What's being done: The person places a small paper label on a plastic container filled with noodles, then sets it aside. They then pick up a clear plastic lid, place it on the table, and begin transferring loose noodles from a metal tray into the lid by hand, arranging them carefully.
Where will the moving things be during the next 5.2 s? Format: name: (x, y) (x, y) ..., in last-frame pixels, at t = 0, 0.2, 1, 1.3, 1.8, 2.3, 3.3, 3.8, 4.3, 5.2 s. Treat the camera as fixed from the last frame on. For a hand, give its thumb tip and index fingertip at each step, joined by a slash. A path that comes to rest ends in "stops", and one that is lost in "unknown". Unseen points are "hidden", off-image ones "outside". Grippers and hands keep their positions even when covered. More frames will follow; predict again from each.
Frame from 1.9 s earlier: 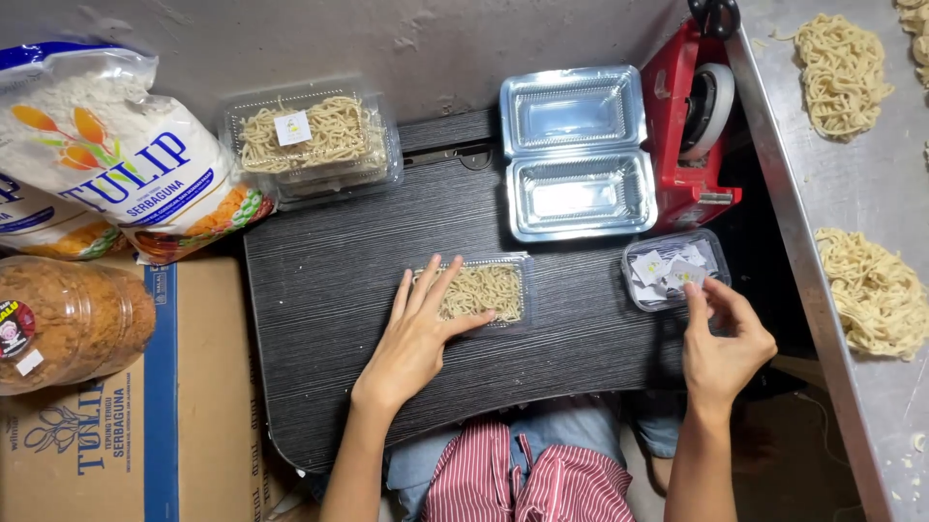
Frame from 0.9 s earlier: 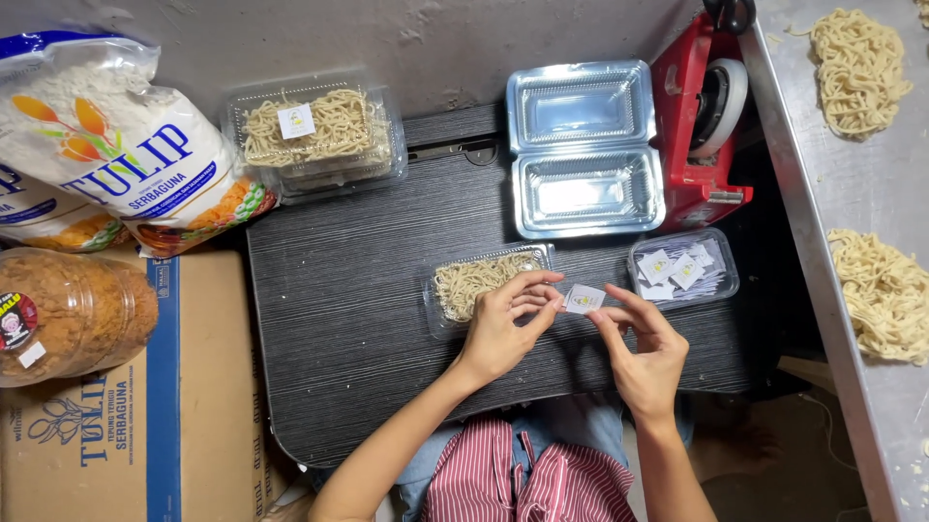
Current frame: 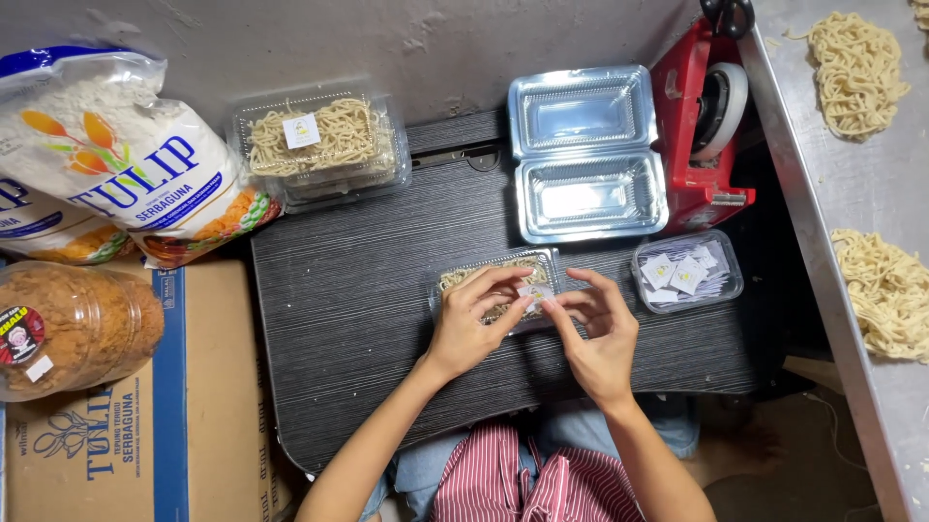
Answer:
small white paper label: (534, 294) (520, 290) hidden hidden hidden hidden hidden (503, 283) (505, 294) (508, 296)
piece of clear tape: hidden hidden (716, 168) (725, 165) (731, 170) (727, 201) (732, 213) (578, 286) (515, 295) (515, 299)
left hand: (529, 299)/(532, 270) (517, 291)/(515, 270) (515, 300)/(515, 292) (514, 301)/(516, 293) (513, 300)/(515, 292) (514, 300)/(513, 291) (514, 297)/(514, 288) (495, 286)/(493, 256) (501, 295)/(490, 272) (497, 290)/(506, 286)
right hand: (547, 304)/(571, 267) (586, 271)/(593, 254) (726, 173)/(732, 179) (735, 168)/(737, 180) (735, 173)/(763, 157) (727, 199)/(742, 201) (733, 217)/(718, 226) (582, 291)/(596, 268) (522, 300)/(555, 264) (523, 303)/(534, 252)

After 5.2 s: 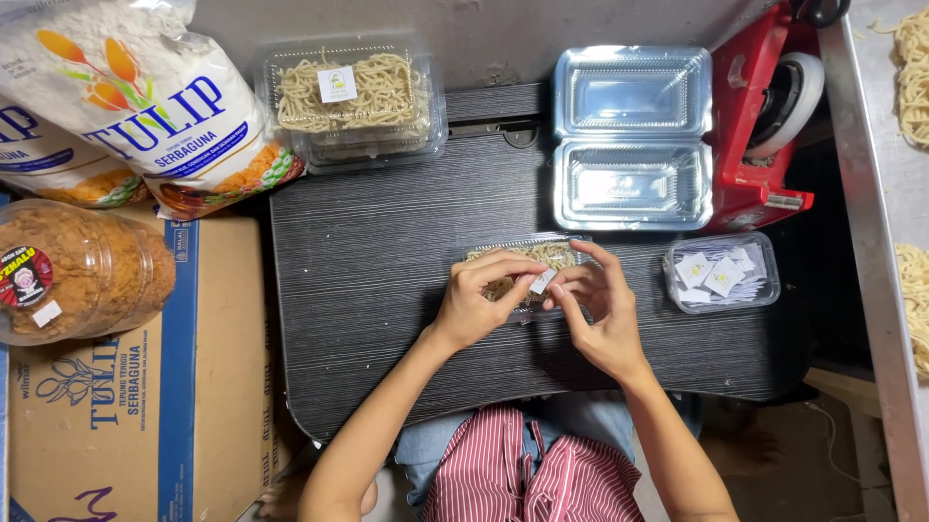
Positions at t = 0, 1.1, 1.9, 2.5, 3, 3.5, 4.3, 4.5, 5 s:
clear plastic box filled with noodles: (525, 276) (525, 276) (525, 276) (525, 276) (525, 276) (525, 276) (525, 276) (525, 276) (482, 265)
small white paper label: (543, 281) (545, 284) (543, 290) (541, 274) (526, 285) (529, 280) (527, 283) (527, 283) (489, 276)
left hand: (532, 274)/(544, 271) (541, 284)/(545, 274) (541, 286)/(547, 281) (530, 274)/(541, 269) (537, 308)/(522, 300) (540, 307)/(521, 297) (500, 272)/(491, 254) (466, 232)/(449, 234) (392, 205)/(431, 210)
right hand: (556, 290)/(575, 238) (549, 291)/(562, 237) (548, 301)/(570, 223) (537, 289)/(569, 232) (542, 277)/(570, 223) (542, 276)/(563, 235) (586, 284)/(602, 261) (589, 288)/(598, 266) (546, 296)/(549, 277)

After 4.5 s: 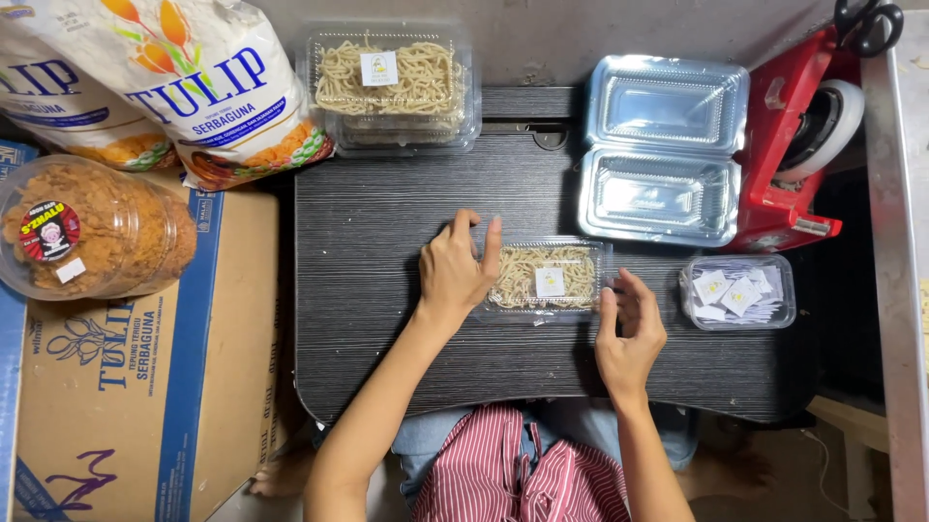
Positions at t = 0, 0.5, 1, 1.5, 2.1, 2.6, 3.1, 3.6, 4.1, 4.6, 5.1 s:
clear plastic box filled with noodles: (544, 278) (507, 260) (447, 131) (382, 51) stops
small white paper label: (550, 281) (515, 271) (452, 134) (385, 45) stops
empty clear hinged plastic container: hidden hidden hidden hidden hidden hidden hidden hidden (675, 152) (561, 207) (565, 196)
left hand: (497, 226)/(478, 226) (427, 191)/(463, 201) (282, 181)/(340, 143) (382, 184)/(334, 123) (391, 163)/(348, 132) (559, 257)/(574, 229) (567, 269)/(585, 236) (573, 269)/(598, 225) (573, 260)/(595, 213) (567, 297)/(572, 252) (575, 295)/(579, 272)
right hand: (612, 293)/(624, 272) (570, 297)/(574, 278) (523, 160)/(526, 134) (446, 128)/(456, 77) (537, 200)/(536, 177) (612, 233)/(608, 228) (619, 229)/(618, 220) (602, 236)/(620, 215) (638, 227)/(632, 220) (565, 314)/(557, 302) (578, 295)/(575, 270)

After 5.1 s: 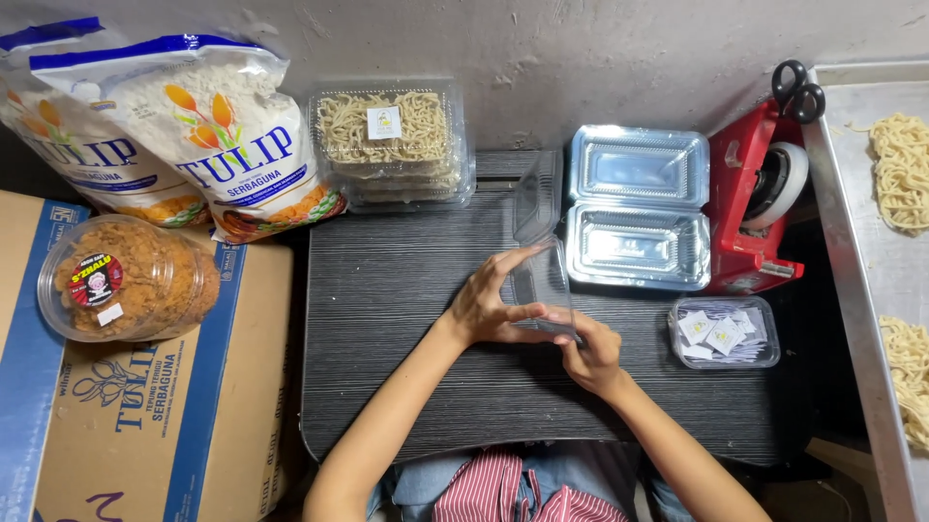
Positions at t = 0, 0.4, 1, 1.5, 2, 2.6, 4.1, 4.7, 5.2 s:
empty clear hinged plastic container: (543, 249) (545, 246) (544, 244) (541, 249) (539, 248) (529, 247) (540, 256) (591, 250) (634, 219)
left hand: (555, 337)/(551, 314) (553, 335)/(554, 308) (551, 333)/(549, 306) (549, 330)/(539, 311) (550, 326)/(540, 307) (547, 333)/(526, 300) (538, 334)/(529, 300) (536, 324)/(515, 302) (533, 325)/(508, 304)
right hand: (556, 336)/(553, 313) (559, 329)/(550, 311) (559, 324)/(551, 310) (540, 320)/(538, 312) (539, 320)/(541, 310) (540, 321)/(540, 312) (542, 316)/(536, 321) (609, 333)/(603, 330) (649, 297)/(635, 288)

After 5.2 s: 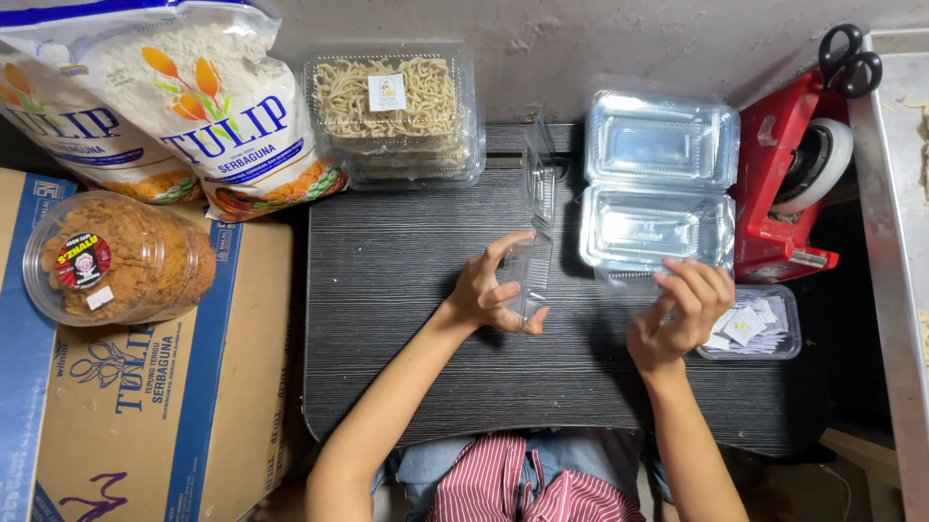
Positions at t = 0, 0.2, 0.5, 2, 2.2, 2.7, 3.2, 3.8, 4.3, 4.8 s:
empty clear hinged plastic container: (534, 225) (526, 226) (519, 229) (509, 282) stops
round clump of noodles: (923, 354) (923, 354) (923, 354) (923, 354) (923, 354) (923, 354) (923, 354) outside outside outside
left hand: (545, 311)/(520, 291) (545, 309)/(514, 286) (551, 315)/(512, 281) (598, 365)/(590, 344) (778, 374)/(803, 362) outside outside outside outside outside
right hand: (672, 286)/(657, 275) (673, 271)/(649, 255) (654, 278)/(633, 255) outside unknown

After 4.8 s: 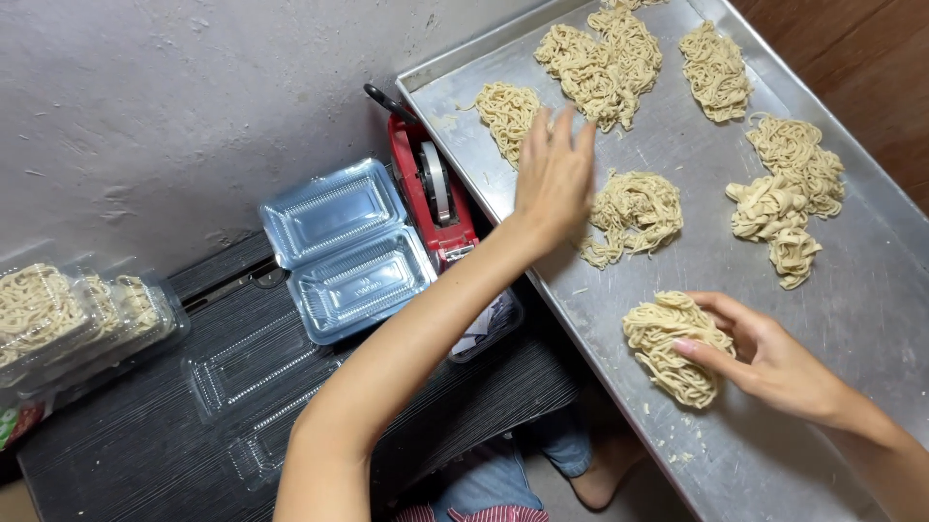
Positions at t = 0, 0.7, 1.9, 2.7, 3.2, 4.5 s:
oval clump of noodles: (676, 347) (713, 298) (714, 285) (714, 285) hidden hidden
oblong clump of noodles: (509, 117) (522, 127) (657, 336) (693, 360) (676, 377) (676, 377)
small handful of noodles: hidden hidden hidden (712, 349) (724, 326) (729, 330)
left hand: (570, 174)/(589, 123) (535, 105)/(501, 88) (631, 318)/(622, 292) (667, 355)/(671, 328) (718, 322)/(730, 318) (730, 327)/(769, 312)
right hand: (684, 350)/(667, 303) (708, 288)/(718, 247) (662, 391)/(671, 312) (721, 346)/(718, 333) (712, 350)/(715, 312) (680, 374)/(717, 269)

